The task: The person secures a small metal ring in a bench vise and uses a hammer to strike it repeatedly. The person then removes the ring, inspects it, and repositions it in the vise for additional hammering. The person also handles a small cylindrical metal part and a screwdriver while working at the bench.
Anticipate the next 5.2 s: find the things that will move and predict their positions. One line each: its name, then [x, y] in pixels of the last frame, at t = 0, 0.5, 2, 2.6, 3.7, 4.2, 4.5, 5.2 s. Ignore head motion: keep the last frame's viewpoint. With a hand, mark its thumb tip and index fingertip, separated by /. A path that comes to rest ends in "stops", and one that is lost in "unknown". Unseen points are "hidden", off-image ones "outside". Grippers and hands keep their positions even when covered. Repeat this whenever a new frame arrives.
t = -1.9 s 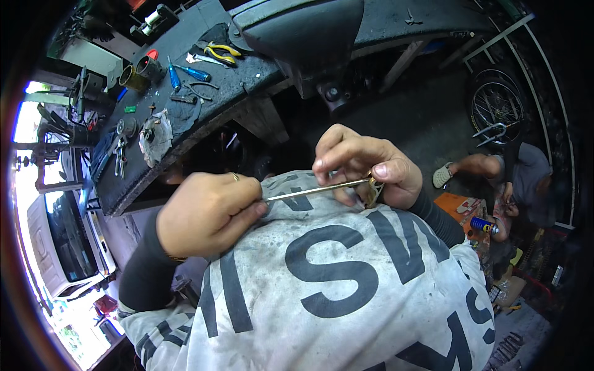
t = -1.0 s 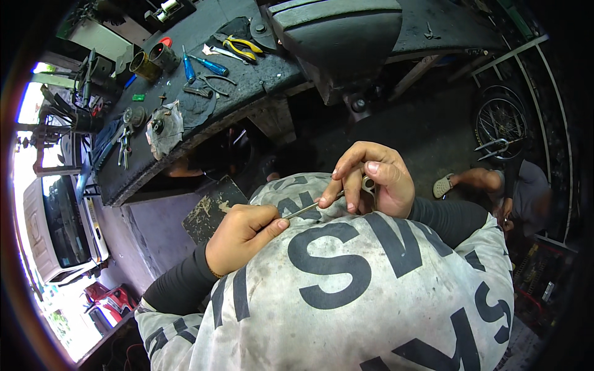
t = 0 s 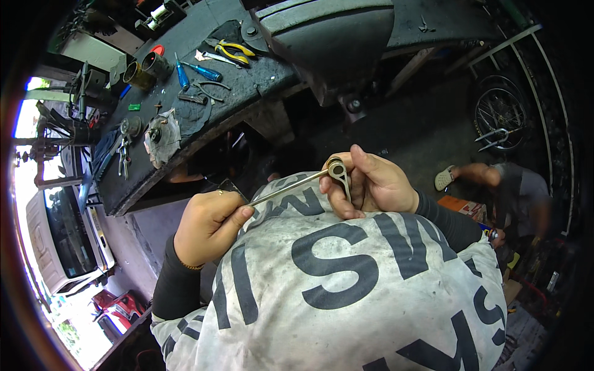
metal linkage rod with ring-ended lever: [288, 188] [287, 196] [206, 126] [210, 60] [275, 28] [289, 20] [296, 20] [296, 25]
left hand: [251, 210]/[235, 217] [249, 217]/[230, 226] [195, 149]/[200, 148] [193, 85]/[200, 91] [267, 56]/[273, 52] [191, 122]/[215, 120] [175, 145]/[188, 147] [195, 15]/outside
right hand: [354, 141]/[322, 185] [347, 150]/[350, 206] [221, 105]/[225, 106] [312, 204]/[316, 186] [259, 34]/[252, 36] [282, 26]/[273, 43] [287, 21]/[276, 37] [280, 28]/[285, 28]

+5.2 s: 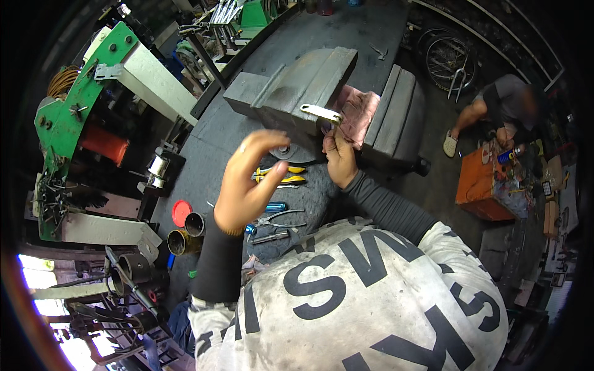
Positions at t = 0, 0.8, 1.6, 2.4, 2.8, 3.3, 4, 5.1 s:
metal linkage rod with ring-ended lever: [333, 128] [332, 129] [333, 128] [325, 125] [320, 129] [322, 123] [335, 116] [343, 112]
left hand: [285, 165]/[284, 144] [344, 82]/[330, 61] unknown
right hand: [326, 138]/[321, 135] [331, 141]/[324, 155] [337, 137]/[334, 155] [328, 132]/[326, 154] [323, 136]/[315, 152] [326, 135]/[316, 149] [343, 171]/[342, 149] [296, 214]/[287, 204]

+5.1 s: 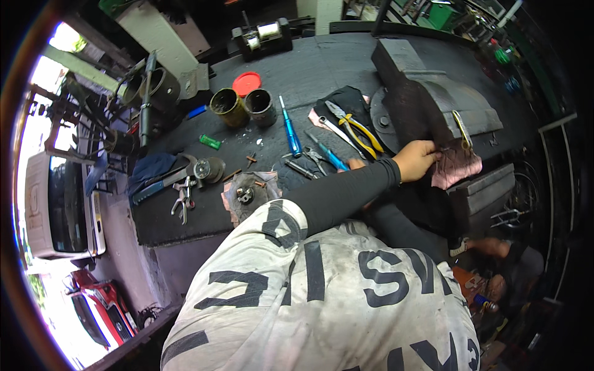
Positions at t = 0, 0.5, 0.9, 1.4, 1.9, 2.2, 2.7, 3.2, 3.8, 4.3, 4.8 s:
metal linkage rod with ring-ended lever: [450, 148] [449, 150] [441, 146] [440, 146] [432, 142] [421, 134] [422, 129] stops
large blue-handled screwdriver: [330, 156] [401, 232] [433, 250] [494, 278] [523, 204] [513, 131] [526, 55] [535, 69] [510, 67] [555, 76] [475, 102]
left hand: [437, 155]/[440, 156] [437, 158]/[438, 159] [432, 152]/[435, 156] [431, 154]/[430, 159] [432, 148]/[424, 153] [422, 144]/[417, 153] [423, 140]/[417, 152] [422, 144]/[421, 159] stops
right hand: [340, 176]/[342, 162] [410, 240]/[417, 231] [411, 250]/[425, 242] [461, 287]/[461, 276] [521, 221]/[516, 215] [526, 140]/[525, 131] [528, 76]/[522, 74] [526, 94]/[520, 91] [516, 94]/[516, 92] [528, 101]/[527, 92] [491, 110]/[491, 105]

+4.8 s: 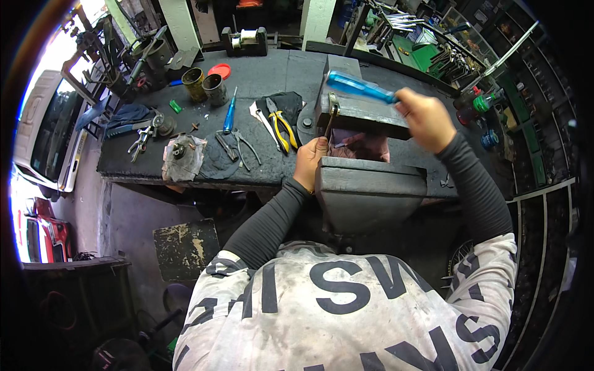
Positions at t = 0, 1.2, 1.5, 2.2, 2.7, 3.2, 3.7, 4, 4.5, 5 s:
large blue-handled screwdriver: [369, 90] [466, 23] [498, 33] [471, 15] [374, 93] [453, 14] [365, 94] [364, 96] [453, 13] [367, 94]
right hand: [399, 104]/[401, 100] [445, 61]/[438, 67] [445, 62]/[444, 73] [445, 60]/[443, 69] [409, 107]/[411, 109] [430, 57]/[432, 73] [398, 99]/[409, 104] [405, 98]/[412, 103] [440, 60]/[445, 76] [407, 94]/[414, 97]

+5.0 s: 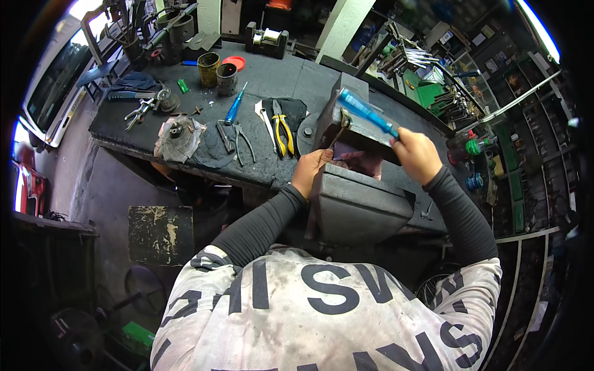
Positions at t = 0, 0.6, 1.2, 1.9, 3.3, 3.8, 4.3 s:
large blue-handled screwdriver: [373, 116] [388, 102] [412, 87] [384, 106] [470, 94] [433, 81] [455, 47]
right hand: [410, 123]/[415, 127] [410, 133]/[412, 140] [412, 124]/[421, 131] [421, 122]/[425, 129] [472, 133]/[452, 131] [456, 113]/[450, 118] [466, 84]/[459, 93]

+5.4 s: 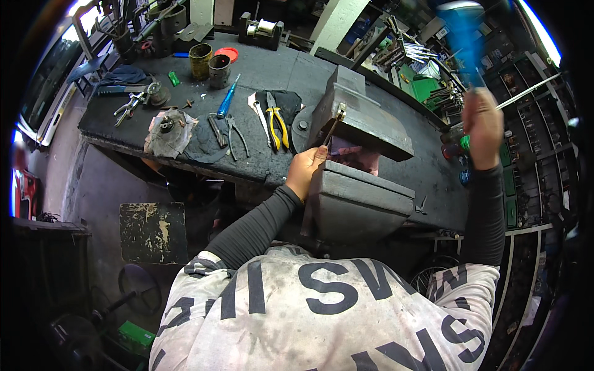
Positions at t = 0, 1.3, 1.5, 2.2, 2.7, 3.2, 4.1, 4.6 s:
metal linkage rod with ring-ended lever: [331, 131] [339, 135] [336, 133] [337, 135] [339, 134] [335, 133] [221, 114] [236, 152]
large blue-handled screwdriver: [469, 56] [401, 106] [459, 60] [373, 120] [406, 97] [519, 94] [397, 173] [335, 143]
left hand: [325, 146]/[320, 164] [332, 153]/[326, 166] [328, 148]/[325, 167] [330, 148]/[325, 165] [329, 146]/[324, 163] [327, 148]/[324, 166] [209, 111]/[191, 150] [225, 148]/[205, 174]
right hand: [480, 97]/[469, 105] [417, 144]/[419, 145] [458, 107]/[454, 118] [414, 132]/[418, 136] [432, 115]/[440, 122] [495, 120]/[484, 132] [345, 193]/[342, 186] [285, 160]/[299, 172]

